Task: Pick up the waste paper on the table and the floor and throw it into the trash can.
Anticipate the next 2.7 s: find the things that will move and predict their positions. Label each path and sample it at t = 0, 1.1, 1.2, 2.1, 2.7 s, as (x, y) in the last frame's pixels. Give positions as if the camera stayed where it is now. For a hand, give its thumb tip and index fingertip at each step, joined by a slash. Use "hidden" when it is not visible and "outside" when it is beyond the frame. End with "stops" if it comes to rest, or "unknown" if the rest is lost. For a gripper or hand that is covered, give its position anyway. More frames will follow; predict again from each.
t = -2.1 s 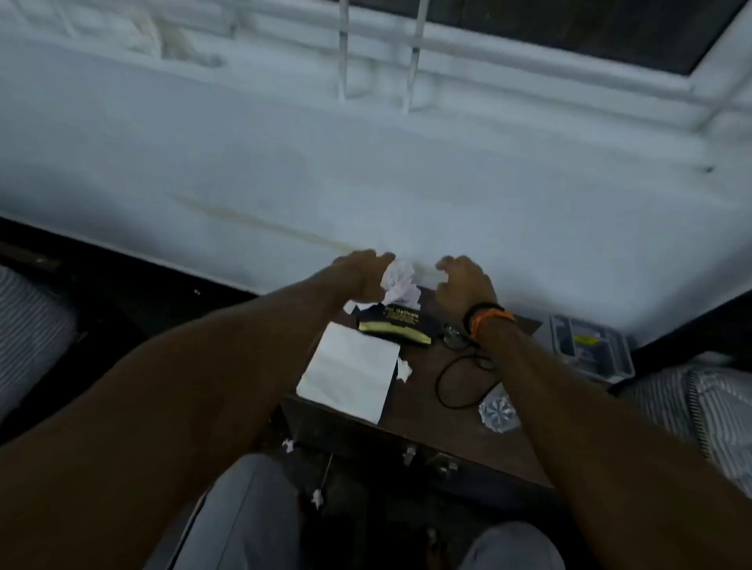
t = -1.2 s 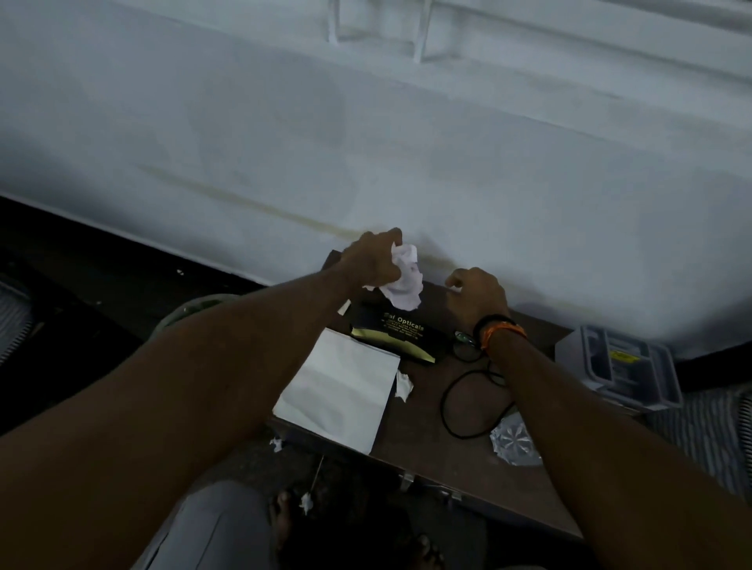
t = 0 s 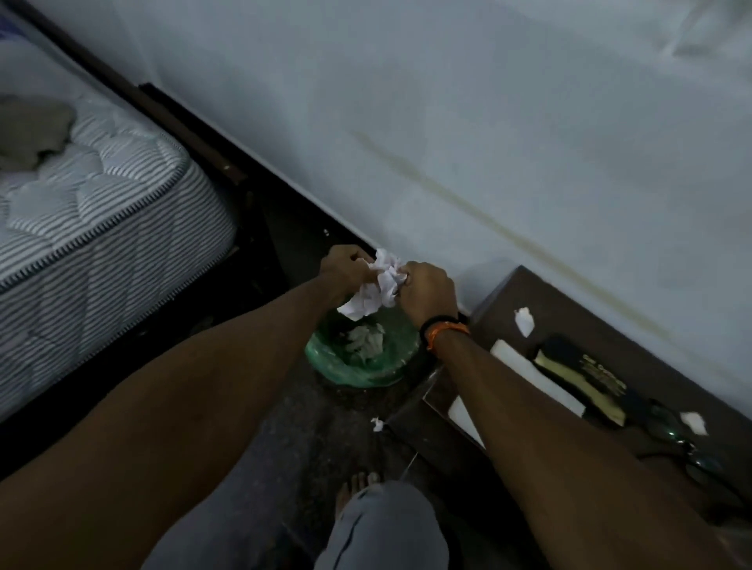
small white paper scrap: (524, 321) (522, 324) (520, 328) (520, 298) (510, 332)
left hand: (381, 274)/(372, 269) (516, 333)/(528, 317) (515, 333)/(525, 319) (519, 305)/(527, 310) (514, 343)/(517, 348)
right hand: (404, 285)/(404, 279) (670, 361)/(659, 358) (692, 378)/(685, 378) (719, 397)/(721, 393) (580, 449)/(589, 439)

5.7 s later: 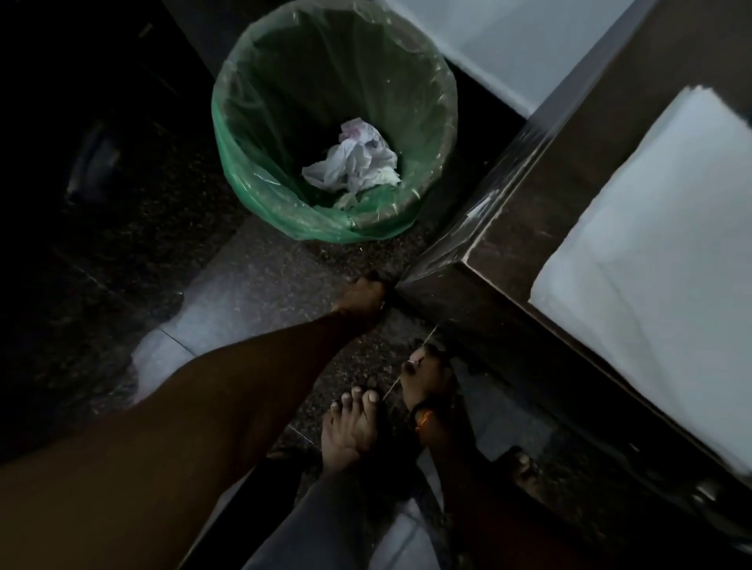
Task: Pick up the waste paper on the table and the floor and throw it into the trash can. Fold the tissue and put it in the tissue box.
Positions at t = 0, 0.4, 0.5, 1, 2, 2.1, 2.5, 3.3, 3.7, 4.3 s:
white tissue stack: (664, 270) (664, 270) (664, 270) (664, 270) (664, 270) (664, 270) (699, 280) (677, 261) outside outside
left hand: (382, 303)/(384, 287) (369, 312)/(364, 278) (349, 289)/(358, 259) (290, 108)/(282, 106) (470, 27)/(481, 7) (551, 28)/(563, 26) (703, 204)/(655, 149) (666, 241)/(621, 156) outside/(691, 123) outside
right hand: (409, 364)/(411, 365) (359, 337)/(361, 322) (336, 319)/(347, 309) (323, 107)/(319, 110) outside outside outside outside outside outside

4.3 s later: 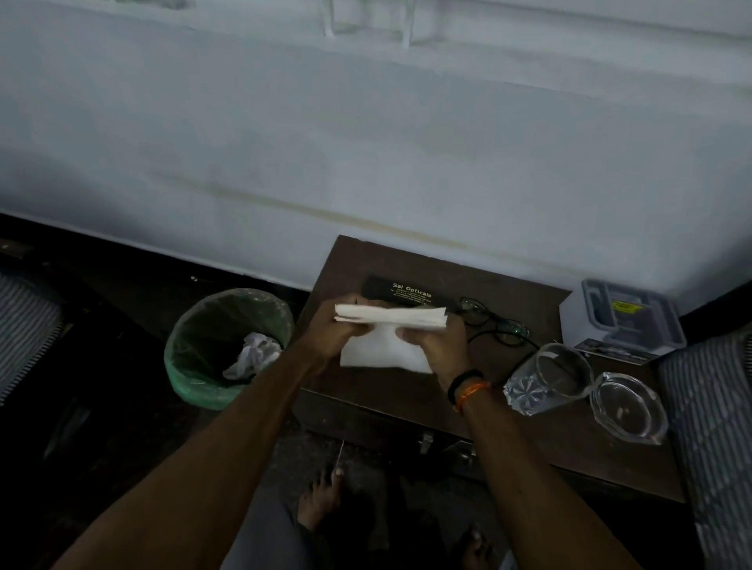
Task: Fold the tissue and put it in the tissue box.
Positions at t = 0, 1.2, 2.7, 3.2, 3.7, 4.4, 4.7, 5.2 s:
white tissue stack: (389, 334) (411, 318) (685, 253) (670, 275) (651, 275) (640, 277) (636, 286) (632, 285)
grey plastic tissue box: (620, 321) (620, 321) (620, 321) (621, 329) (607, 324) stops
left hand: (373, 324)/(375, 318) (359, 303)/(373, 314) (632, 313)/(617, 284) (616, 351)/(602, 285) (621, 304)/(609, 276) (627, 310)/(621, 281) (616, 308)/(615, 284) (618, 334)/(605, 270)
right hand: (398, 332)/(403, 315) (433, 309)/(437, 306) (677, 269)/(677, 259) (666, 300)/(665, 281) (641, 291)/(652, 282) (645, 300)/(653, 290) (633, 309)/(651, 292) (639, 295)/(650, 286)

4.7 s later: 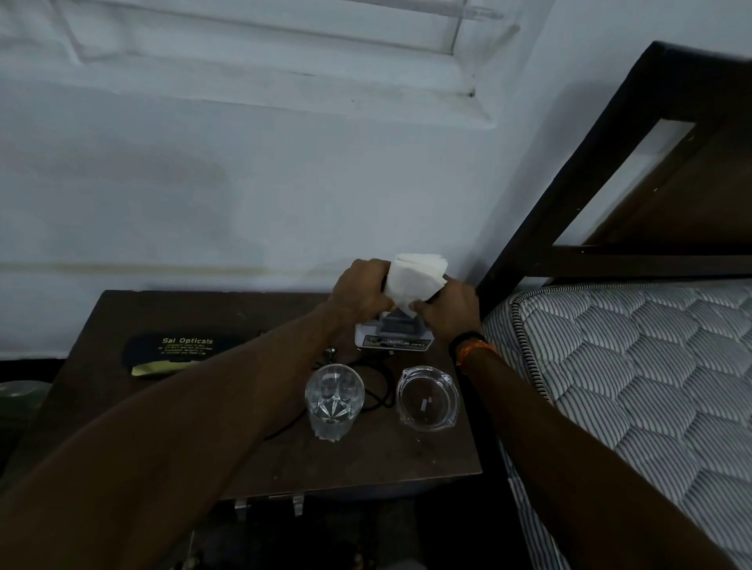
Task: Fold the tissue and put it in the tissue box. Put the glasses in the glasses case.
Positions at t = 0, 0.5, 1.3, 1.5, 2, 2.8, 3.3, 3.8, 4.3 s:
clear drinking glass: (334, 401) (334, 401) (334, 401) (334, 401) (334, 401) (333, 406) (408, 378) (468, 364) (442, 376)
left hand: (394, 307)/(392, 283) (395, 334)/(385, 270) (378, 338)/(378, 278) (379, 338)/(377, 280) (325, 312)/(328, 280) (282, 451)/(287, 379) (350, 433)/(346, 378) (432, 439)/(419, 361) (433, 427)/(415, 361)
right hand: (412, 303)/(425, 283) (410, 290)/(420, 279) (401, 296)/(413, 282) (401, 300)/(413, 285) (389, 294)/(387, 290) (303, 432)/(340, 378) (379, 394)/(423, 341) (442, 376)/(487, 333) (421, 395)/(455, 345)

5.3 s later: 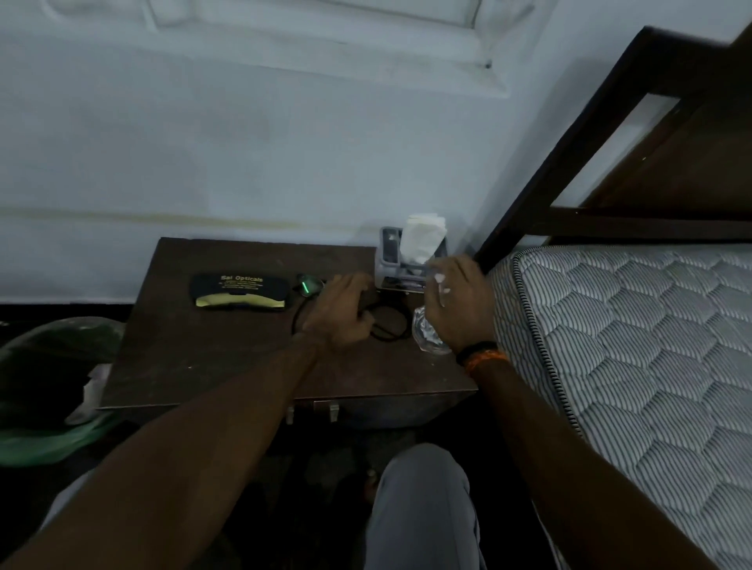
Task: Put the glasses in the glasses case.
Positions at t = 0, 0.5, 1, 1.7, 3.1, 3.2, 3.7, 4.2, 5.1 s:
black glasses case with yellow lining: (240, 291) (240, 291) (248, 291) (243, 292) (242, 281) (242, 282) (238, 281) (222, 281) (224, 281)
black-framed eyeglasses: (314, 287) (314, 287) (314, 287) hidden (316, 283) (317, 284) (293, 271) (228, 286) (224, 293)
left hand: (365, 315)/(367, 284) (279, 307)/(286, 295) (236, 312)/(223, 260) (226, 309)/(201, 264) stops
right hand: (433, 275)/(432, 267) (356, 335)/(369, 324) (330, 287)/(330, 277) (252, 271)/(256, 260) (324, 294)/(323, 280) (326, 293)/(325, 279) (306, 274)/(300, 268) (241, 281)/(238, 273) (249, 291)/(246, 283)

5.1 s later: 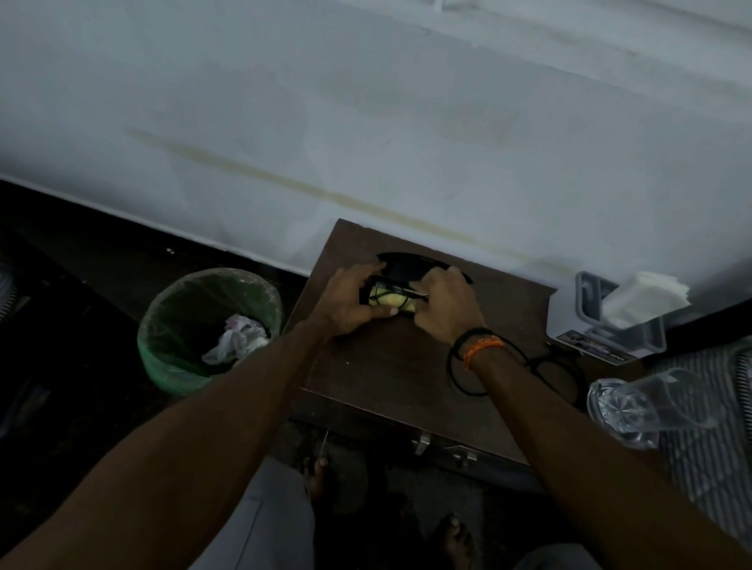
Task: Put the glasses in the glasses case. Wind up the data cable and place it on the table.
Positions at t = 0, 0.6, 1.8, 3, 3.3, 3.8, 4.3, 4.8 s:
black glasses case with yellow lining: (404, 286) (413, 299) (414, 302) (470, 274) (482, 284) stops
black data cable: (521, 369) (521, 369) (521, 369) (521, 369) (560, 388) (566, 397) (518, 387) (510, 372)
left hand: (395, 311)/(380, 261) (397, 312)/(370, 270) (389, 306)/(390, 275) (426, 276)/(423, 256) (452, 313)/(456, 301) (525, 341)/(518, 325) (476, 294)/(464, 304) (480, 251)/(489, 262)
right hand: (421, 302)/(417, 292) (445, 290)/(444, 282) (425, 316)/(434, 284) (494, 281)/(498, 262) (538, 361)/(560, 364) (539, 338)/(534, 339) (534, 279)/(529, 285) (519, 244)/(503, 267)

